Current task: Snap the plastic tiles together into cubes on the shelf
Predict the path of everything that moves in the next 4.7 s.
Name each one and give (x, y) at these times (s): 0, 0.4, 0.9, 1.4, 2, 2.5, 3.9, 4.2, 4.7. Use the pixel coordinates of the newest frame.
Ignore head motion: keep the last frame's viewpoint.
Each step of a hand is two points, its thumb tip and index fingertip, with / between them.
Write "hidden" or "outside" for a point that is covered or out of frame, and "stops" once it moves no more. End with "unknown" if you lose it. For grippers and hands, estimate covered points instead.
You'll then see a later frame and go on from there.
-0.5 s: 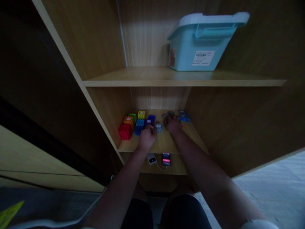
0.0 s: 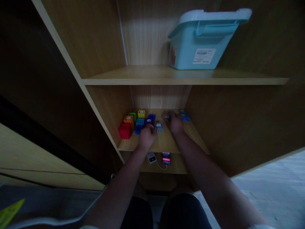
gray tile with white label: (167, 117) (163, 118) (156, 124) stops
right hand: (167, 118)/(169, 115) (164, 123)/(166, 119) (159, 129)/(158, 125) (158, 130)/(158, 120) (159, 128)/(160, 118) (160, 129)/(160, 121) stops

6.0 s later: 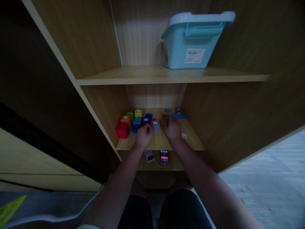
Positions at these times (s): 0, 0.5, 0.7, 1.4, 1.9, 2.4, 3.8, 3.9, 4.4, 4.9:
plain gray tile: (166, 116) (163, 121) (163, 123) (163, 125) (163, 119) (154, 123) stops
left hand: (151, 127)/(151, 130) (152, 127)/(152, 132) (152, 127)/(152, 132) (152, 127)/(152, 132) (151, 126)/(151, 130) (150, 125)/(151, 129) (151, 128)/(151, 126) stops
right hand: (167, 123)/(165, 119) (165, 125)/(163, 120) (164, 125)/(164, 122) (163, 125)/(168, 122) (161, 121)/(165, 118) (154, 130)/(157, 125) (158, 125)/(160, 119) (158, 125)/(160, 119) (158, 124)/(160, 120) (163, 120)/(161, 119)

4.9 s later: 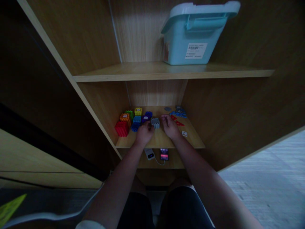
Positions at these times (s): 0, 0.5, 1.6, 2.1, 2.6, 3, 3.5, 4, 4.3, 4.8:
gray tile with white label: hidden hidden (179, 110) (178, 110) (177, 111) (171, 111) (172, 111) (171, 113) (172, 115) (162, 121)
left hand: (152, 127)/(152, 122) (152, 127)/(152, 122) (151, 125)/(151, 127) (151, 125)/(151, 128) (151, 125)/(151, 128) (151, 126)/(151, 128) (151, 126)/(151, 128) (151, 126)/(152, 128) (152, 126)/(152, 128) (156, 126)/(155, 128)
right hand: (163, 118)/(162, 117) (162, 119)/(161, 117) (164, 118)/(164, 117) (170, 116)/(175, 114) (173, 115)/(174, 112) (174, 113)/(175, 110) (176, 111)/(174, 109) (175, 112)/(175, 112) (174, 112)/(174, 111) (164, 119)/(165, 118)

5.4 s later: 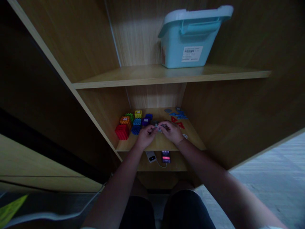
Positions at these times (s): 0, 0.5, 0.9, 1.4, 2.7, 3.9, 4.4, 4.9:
gray tile with white label: (158, 128) (156, 125) (156, 122) (157, 120) (156, 121) stops
left hand: (157, 129)/(156, 131) (154, 126)/(153, 131) (153, 125)/(153, 129) (151, 124)/(152, 125) (153, 126)/(154, 125) (151, 128)/(151, 125) stops
right hand: (159, 126)/(159, 125) (156, 131)/(157, 122) (158, 127)/(160, 119) (159, 125)/(163, 119) (158, 125)/(159, 123) stops

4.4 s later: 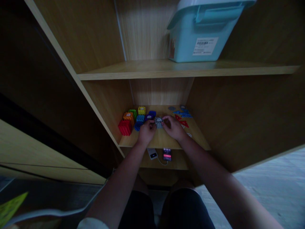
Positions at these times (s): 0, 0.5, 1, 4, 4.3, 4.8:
gray tile with white label: (172, 108) (172, 108) (172, 108) hidden (166, 118) (166, 120)

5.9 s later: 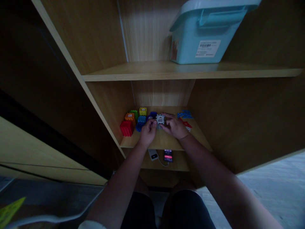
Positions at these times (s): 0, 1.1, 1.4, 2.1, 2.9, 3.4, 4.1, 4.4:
gray toothed tile: hidden (169, 120) (169, 120) (168, 121) (168, 121) (170, 118) (158, 123) (160, 127)
right hand: (162, 126)/(165, 126) (163, 124)/(169, 119) (163, 124)/(168, 119) (163, 124)/(166, 119) (167, 123)/(170, 120) (170, 121)/(168, 119) (163, 127)/(159, 120) (161, 131)/(156, 121)

